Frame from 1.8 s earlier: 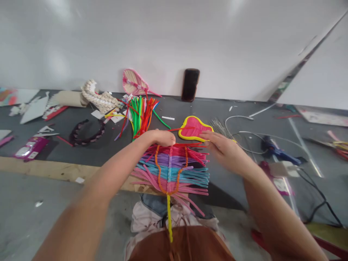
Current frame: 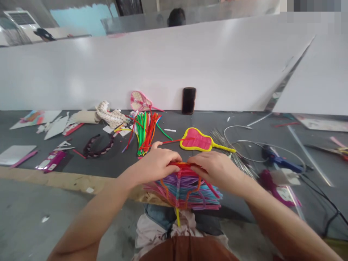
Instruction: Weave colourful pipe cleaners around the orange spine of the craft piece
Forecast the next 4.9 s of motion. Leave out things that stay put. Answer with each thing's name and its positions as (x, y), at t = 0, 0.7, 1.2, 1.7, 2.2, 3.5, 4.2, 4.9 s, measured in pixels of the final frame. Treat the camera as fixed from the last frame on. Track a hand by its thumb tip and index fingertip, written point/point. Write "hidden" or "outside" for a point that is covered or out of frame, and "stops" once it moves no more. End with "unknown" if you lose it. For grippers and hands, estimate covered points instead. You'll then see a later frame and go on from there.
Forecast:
multicoloured pipe cleaner fan with orange frame: (179, 186) (178, 179) (178, 178) (177, 178) (177, 181) (173, 179) stops
left hand: (180, 168)/(181, 167) (176, 163)/(180, 165) (174, 165)/(178, 162) (159, 168)/(163, 166) (141, 149)/(148, 144) (175, 163)/(176, 167) (176, 163)/(178, 167) (164, 165)/(166, 166)
right hand: (193, 165)/(189, 166) (191, 162)/(187, 163) (193, 166)/(191, 162) (195, 162)/(192, 163) (195, 163)/(192, 163) (190, 170)/(188, 153) (186, 161)/(184, 159) (185, 161)/(186, 166)

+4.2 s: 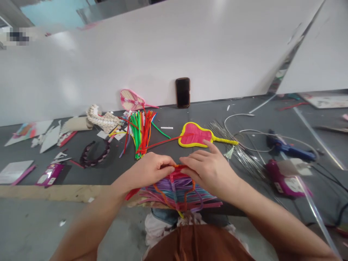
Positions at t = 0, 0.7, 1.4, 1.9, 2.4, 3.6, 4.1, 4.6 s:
multicoloured pipe cleaner fan with orange frame: (174, 188) (173, 186) (166, 182) (175, 197) (180, 201) (179, 186) stops
left hand: (174, 169)/(177, 172) (162, 171)/(164, 171) (142, 171)/(145, 165) (154, 216)/(162, 212) (182, 222)/(174, 194) (186, 203)/(176, 166) (184, 199)/(172, 164) (171, 205)/(164, 168)
right hand: (185, 166)/(182, 162) (185, 164)/(187, 168) (180, 158)/(184, 160) (204, 204)/(195, 206) (212, 222)/(197, 212) (178, 182)/(177, 164) (181, 181)/(184, 161) (184, 177)/(185, 161)

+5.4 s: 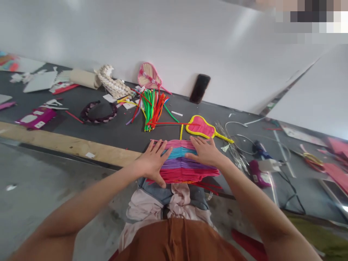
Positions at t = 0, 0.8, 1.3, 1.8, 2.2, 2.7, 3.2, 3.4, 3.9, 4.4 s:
multicoloured pipe cleaner fan with orange frame: (181, 161) (180, 161) (177, 160) (178, 159) (184, 157) (184, 157) (194, 146) (214, 125) (181, 161) (182, 161)
left hand: (165, 185)/(171, 147) (164, 182)/(168, 147) (159, 181)/(166, 147) (159, 176)/(167, 145) (170, 187)/(177, 158) (173, 175)/(178, 162) (182, 155)/(185, 148) (195, 115)/(188, 109) (175, 140)/(170, 137) (189, 165)/(182, 141)
right hand: (183, 154)/(188, 136) (190, 183)/(197, 151) (189, 182)/(196, 150) (189, 180)/(195, 150) (219, 161)/(220, 141) (193, 188)/(189, 173) (208, 155)/(198, 151) (239, 112)/(227, 107) (191, 141)/(188, 142) (185, 159)/(186, 142)

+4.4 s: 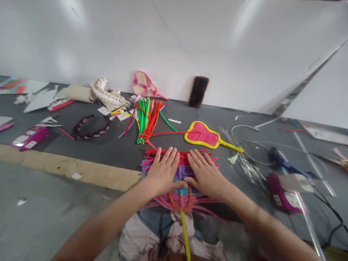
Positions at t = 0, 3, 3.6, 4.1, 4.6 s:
multicoloured pipe cleaner fan with orange frame: (181, 179) (171, 161) (171, 163) (170, 166) (170, 166)
left hand: (189, 186)/(180, 155) (167, 173)/(165, 172) (173, 175)/(173, 173) (161, 214)/(160, 221) (186, 188)/(183, 163)
right hand: (184, 176)/(186, 155) (218, 149)/(207, 150) (183, 188)/(189, 164) (197, 177)/(193, 163) (200, 165)/(198, 166)

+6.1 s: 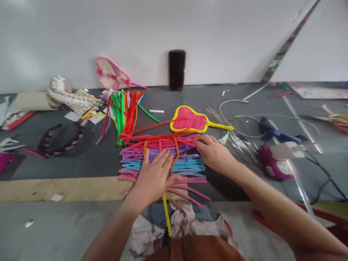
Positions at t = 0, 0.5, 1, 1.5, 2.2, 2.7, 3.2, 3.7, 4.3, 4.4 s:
multicoloured pipe cleaner fan with orange frame: (162, 162) (162, 161) (164, 163) (164, 162) (158, 170) (161, 163) (164, 166) stops
red pipe cleaner: (152, 126) (152, 126) (152, 126) (154, 128) (165, 114) (194, 132) (197, 133) stops
left hand: (181, 177)/(174, 156) (180, 176)/(174, 154) (184, 179)/(174, 154) (149, 132)/(151, 125) (159, 120)/(157, 119) (153, 134)/(155, 137) (153, 141)/(156, 145) stops
right hand: (199, 148)/(193, 144) (203, 157)/(190, 147) (180, 157)/(183, 139) (191, 147)/(185, 138) (168, 116)/(158, 113) (173, 131)/(172, 133) (171, 136)/(172, 139) stops

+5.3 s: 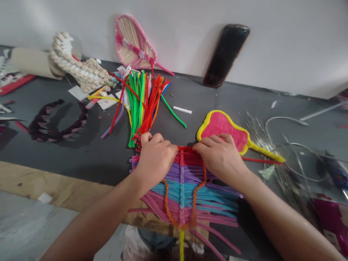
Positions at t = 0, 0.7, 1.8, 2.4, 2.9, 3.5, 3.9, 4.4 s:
red pipe cleaner: (231, 157) (233, 159) (238, 161) (239, 160) (236, 163) (245, 162) stops
left hand: (175, 149)/(176, 153) (175, 150)/(174, 154) (172, 150)/(171, 159) (173, 151)/(171, 160) (173, 149)/(169, 159) (170, 145)/(168, 155) (171, 146)/(168, 155) (174, 146)/(171, 153)
right hand: (200, 149)/(196, 151) (200, 148)/(198, 151) (198, 153)/(194, 155) (200, 155)/(194, 157) (199, 155)/(195, 157) (197, 154)/(193, 156) stops

